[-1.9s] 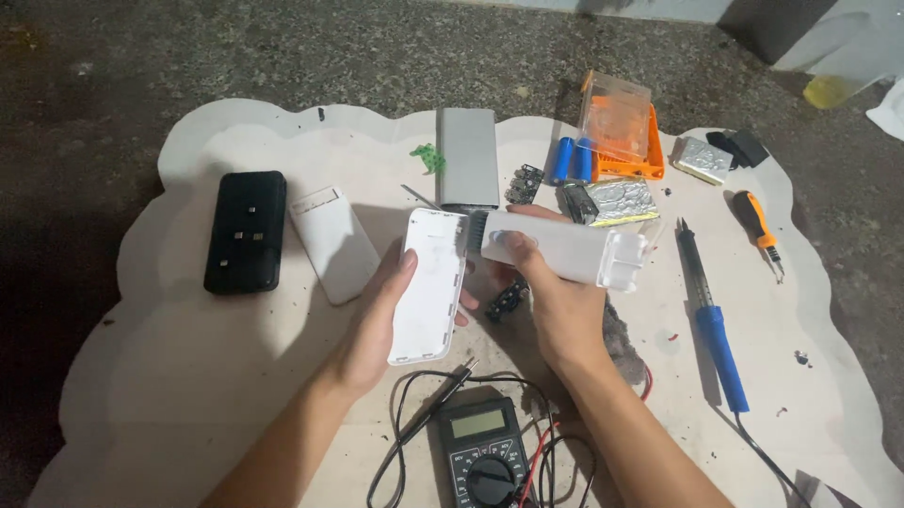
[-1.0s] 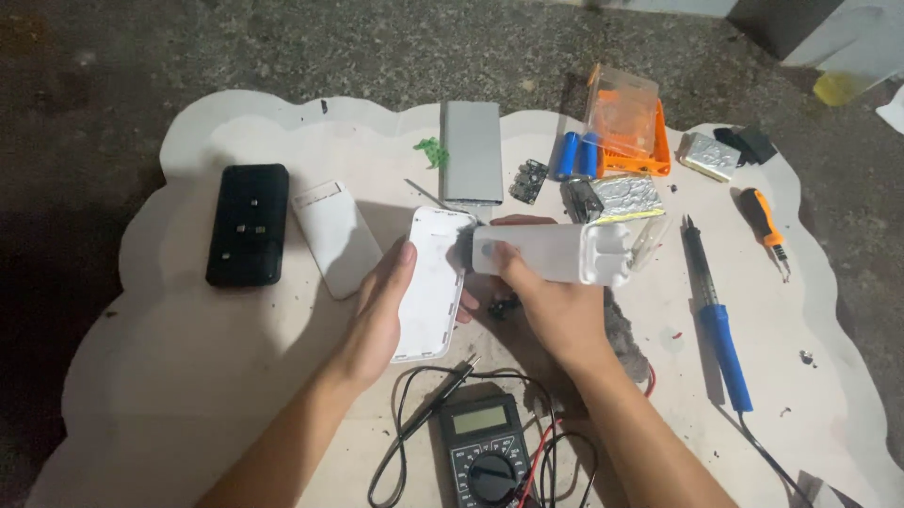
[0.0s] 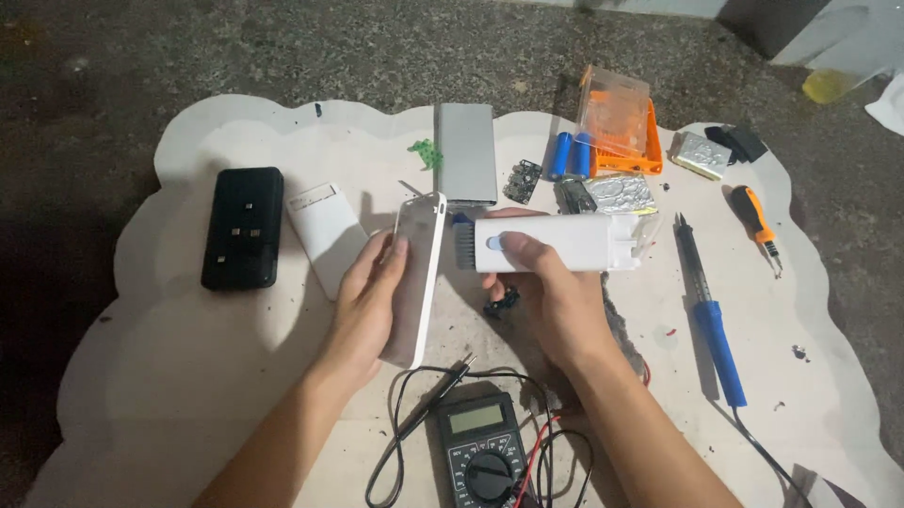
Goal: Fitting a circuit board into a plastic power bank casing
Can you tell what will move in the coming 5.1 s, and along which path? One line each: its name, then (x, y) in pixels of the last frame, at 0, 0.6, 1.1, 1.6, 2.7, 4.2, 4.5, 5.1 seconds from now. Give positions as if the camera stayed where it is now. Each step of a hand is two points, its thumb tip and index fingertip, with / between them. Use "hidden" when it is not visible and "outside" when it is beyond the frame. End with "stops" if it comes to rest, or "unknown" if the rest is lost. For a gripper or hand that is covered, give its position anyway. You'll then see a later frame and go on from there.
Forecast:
white plastic power bank casing shell: (417, 279) (411, 291) (408, 285) (406, 281) (406, 275) (411, 282) (384, 249) (381, 248)
white cleaning brush with dark bristles: (548, 243) (522, 264) (509, 276) (534, 251) (601, 214) (637, 203) stops
small blue circuit board: (501, 301) (501, 301) (501, 301) (501, 301) (501, 301) (501, 301) (501, 301) (520, 274)
left hand: (408, 237)/(418, 224) (414, 254)/(441, 244) (393, 232)/(427, 229) (371, 246)/(431, 243) (363, 228)/(433, 221) (404, 243)/(389, 222) (404, 243)/(375, 183) (487, 282)/(491, 259)
right hand: (504, 237)/(492, 232) (469, 280)/(451, 245) (453, 289)/(451, 257) (485, 255)/(482, 233) (555, 206)/(561, 213) (599, 187)/(598, 201) (604, 182)/(601, 200) (595, 191)/(590, 213)

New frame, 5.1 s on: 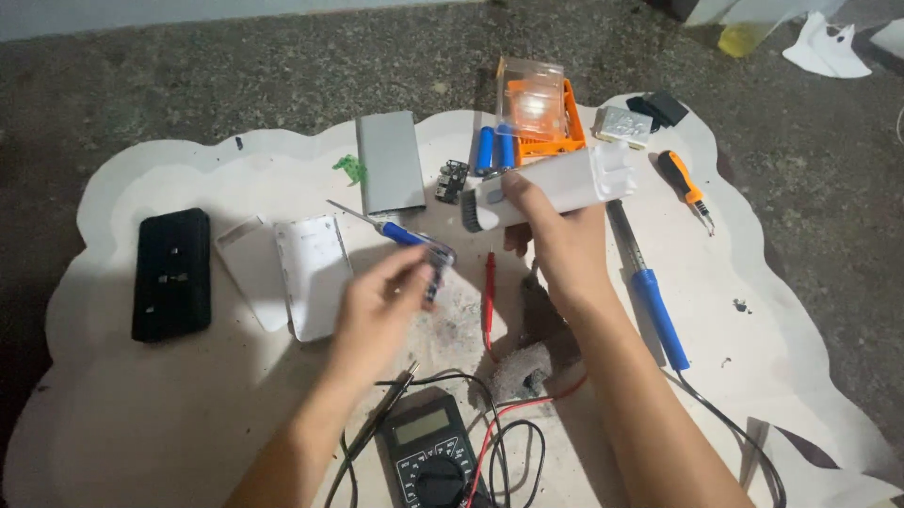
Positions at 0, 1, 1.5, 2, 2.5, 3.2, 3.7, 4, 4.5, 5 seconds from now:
white cleaning brush with dark bristles: (551, 186) (481, 235) (498, 221) (450, 258) (485, 225) (481, 232) (472, 244) (472, 240) (509, 211) (512, 208)
small blue circuit board: (435, 275) (398, 258) (380, 248) (370, 242) (372, 244) (391, 264) (387, 263) (376, 259) (383, 258) (372, 256)
left hand: (421, 286)/(425, 261) (402, 264)/(397, 227) (374, 260)/(371, 226) (372, 252)/(364, 220) (369, 252)/(363, 219) (390, 253)/(400, 233) (389, 258)/(396, 234) (374, 250)/(381, 227) (397, 266)/(382, 220) (386, 257)/(377, 221)
right hand: (503, 177)/(509, 200) (420, 246)/(432, 215) (444, 227)/(458, 224) (406, 291)/(413, 251) (436, 224)/(454, 241) (416, 237)/(430, 208) (400, 266)/(422, 231) (418, 272)/(434, 239) (458, 204)/(483, 211) (460, 208)/(479, 218)

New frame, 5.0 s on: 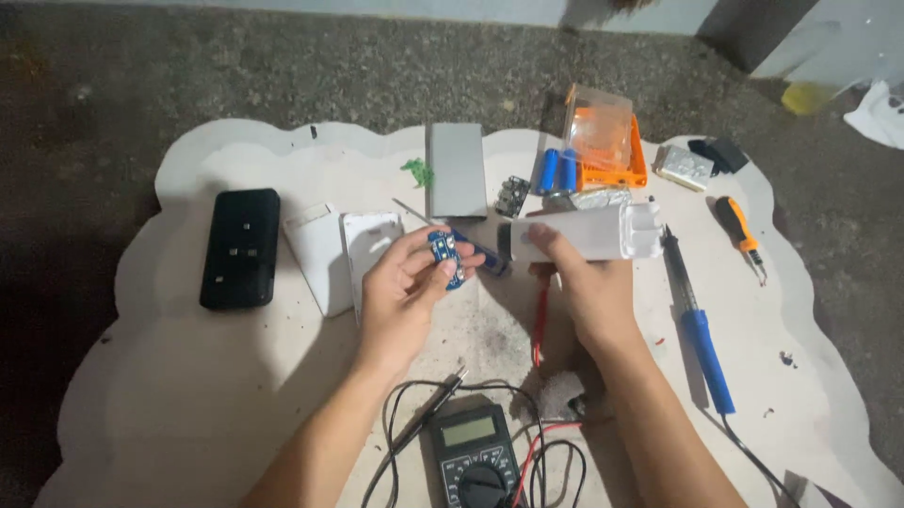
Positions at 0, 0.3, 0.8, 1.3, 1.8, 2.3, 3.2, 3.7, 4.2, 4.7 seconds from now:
white cleaning brush with dark bristles: (581, 234) (577, 239) (522, 273) (570, 246) (546, 259) (563, 249) (554, 260) (568, 248) (554, 253) (554, 253)
small blue circuit board: (446, 260) (442, 263) (447, 251) (467, 258) (458, 259) (465, 264) (452, 253) (468, 269) (466, 266) (452, 253)
left hand: (450, 263)/(445, 227) (445, 259)/(438, 232) (440, 270)/(444, 216) (460, 263)/(457, 240) (453, 258)/(443, 235) (462, 265)/(457, 241) (450, 255)/(442, 234) (470, 267)/(461, 247) (465, 266)/(457, 245) (450, 254)/(440, 237)
right hand: (531, 227)/(543, 239) (523, 218)/(541, 232) (469, 289)/(481, 260) (514, 233)/(515, 213) (498, 276)/(495, 256) (517, 244)/(518, 219) (500, 274)/(498, 250) (515, 243)/(518, 221) (506, 251)/(506, 241) (503, 252)/(500, 246)

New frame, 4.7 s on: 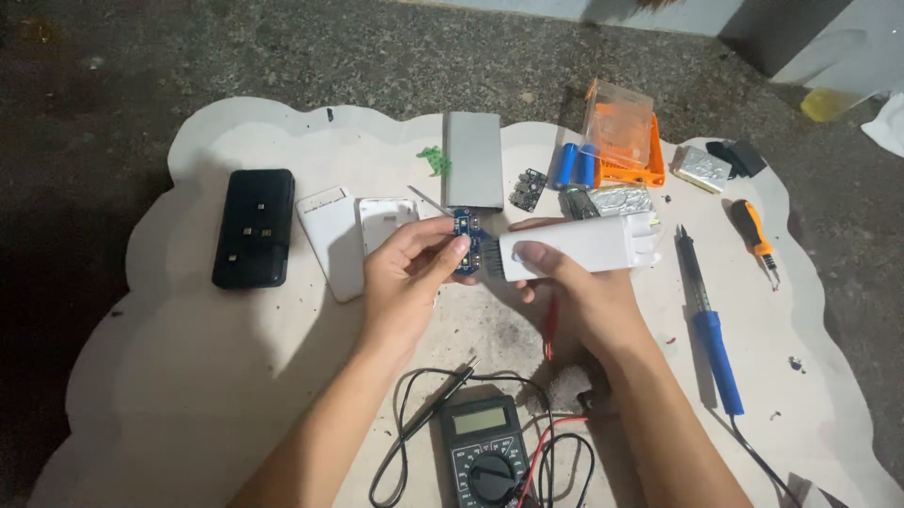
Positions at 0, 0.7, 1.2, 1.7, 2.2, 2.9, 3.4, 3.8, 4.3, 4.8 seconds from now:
white cleaning brush with dark bristles: (572, 247) (591, 236) (570, 245) (575, 242) (564, 248) (565, 249) (580, 241) (567, 252) stops
small blue circuit board: (468, 243) (478, 253) (476, 256) (464, 243) (467, 251) (473, 258) (479, 252) (468, 246) (475, 249) (479, 260)
left hand: (466, 243)/(455, 225) (478, 253)/(467, 233) (476, 256)/(467, 244) (464, 244)/(452, 224) (472, 251)/(462, 238) (474, 258)/(465, 244) (479, 255)/(473, 233) (470, 250)/(464, 226) (477, 253)/(466, 227) (482, 264)/(472, 245)
right hand: (521, 244)/(516, 237) (546, 223)/(536, 220) (522, 241)/(519, 236) (530, 233)/(524, 233) (515, 244)/(515, 243) (515, 241)/(514, 239) (532, 232)/(526, 225) (507, 244)/(506, 235) (529, 237)/(521, 223) (521, 243)/(516, 232)

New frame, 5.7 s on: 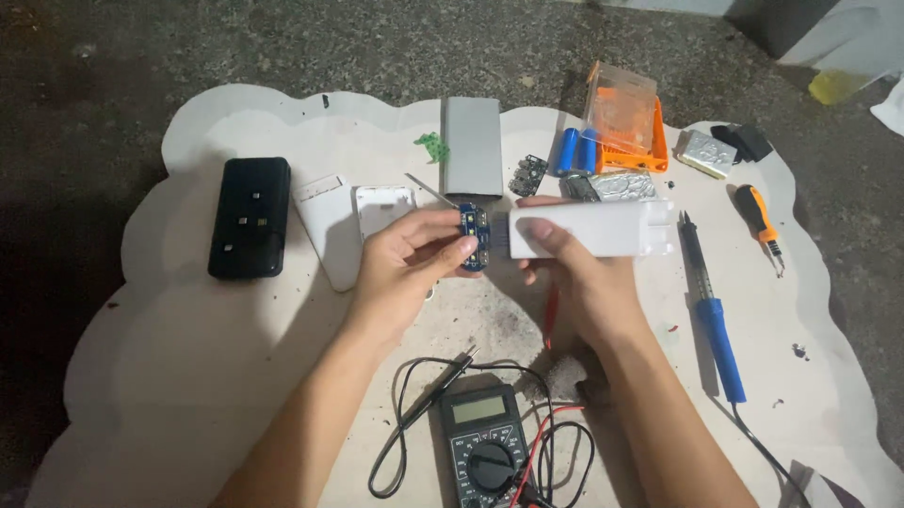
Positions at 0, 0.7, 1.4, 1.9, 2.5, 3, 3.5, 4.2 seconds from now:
white cleaning brush with dark bristles: (583, 230) (588, 228) (579, 230) (578, 234) (571, 237) (571, 237) (573, 236) (568, 241)
left hand: (473, 243)/(466, 217) (470, 243)/(457, 217) (475, 254)/(483, 241) (466, 238)/(450, 201) (467, 232)/(447, 201) (464, 233)/(447, 205) (464, 232)/(447, 204) (469, 237)/(453, 213)
right hand: (529, 228)/(524, 205) (535, 225)/(529, 205) (531, 220)/(522, 216) (527, 228)/(524, 199) (521, 236)/(516, 203) (517, 235)/(515, 204) (521, 234)/(518, 204) (510, 242)/(509, 210)

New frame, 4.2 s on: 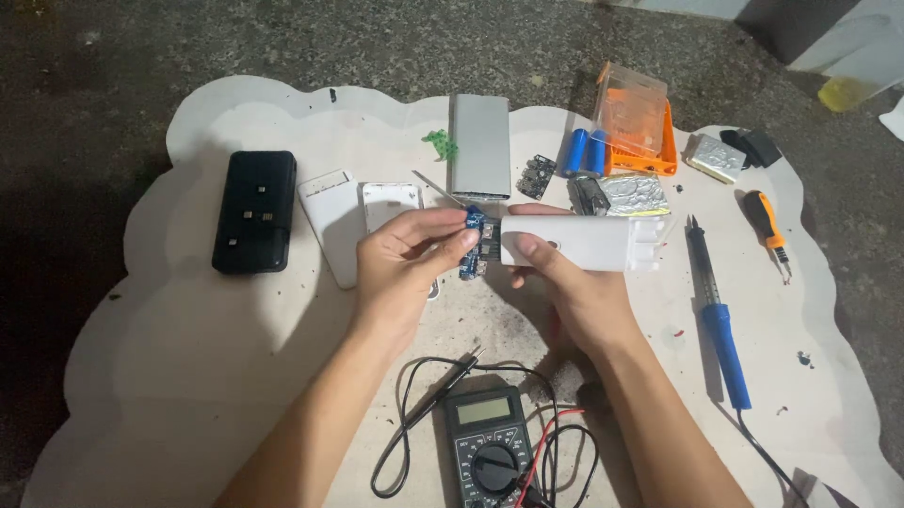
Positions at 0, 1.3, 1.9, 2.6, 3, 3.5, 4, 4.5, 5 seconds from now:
white cleaning brush with dark bristles: (576, 243) (579, 239) (583, 238) (584, 236) (589, 235) (595, 232) (586, 238) (578, 239) (570, 241)
small blue circuit board: (476, 244) (481, 259) (485, 261) (485, 254) (492, 250) (490, 248) (481, 235) stops
left hand: (477, 236)/(461, 212) (485, 240)/(478, 223) (487, 247)/(483, 222) (484, 239)/(479, 218) (476, 229)/(475, 213) (495, 249)/(489, 233) (481, 237)/(476, 227) (487, 238)/(476, 225) (477, 237)/(470, 228)
right hand: (518, 242)/(517, 210) (523, 240)/(513, 214) (529, 244)/(518, 214) (532, 241)/(520, 214) (543, 234)/(529, 208) (544, 231)/(533, 206) (537, 236)/(527, 209) (525, 236)/(516, 210) (515, 241)/(507, 219)

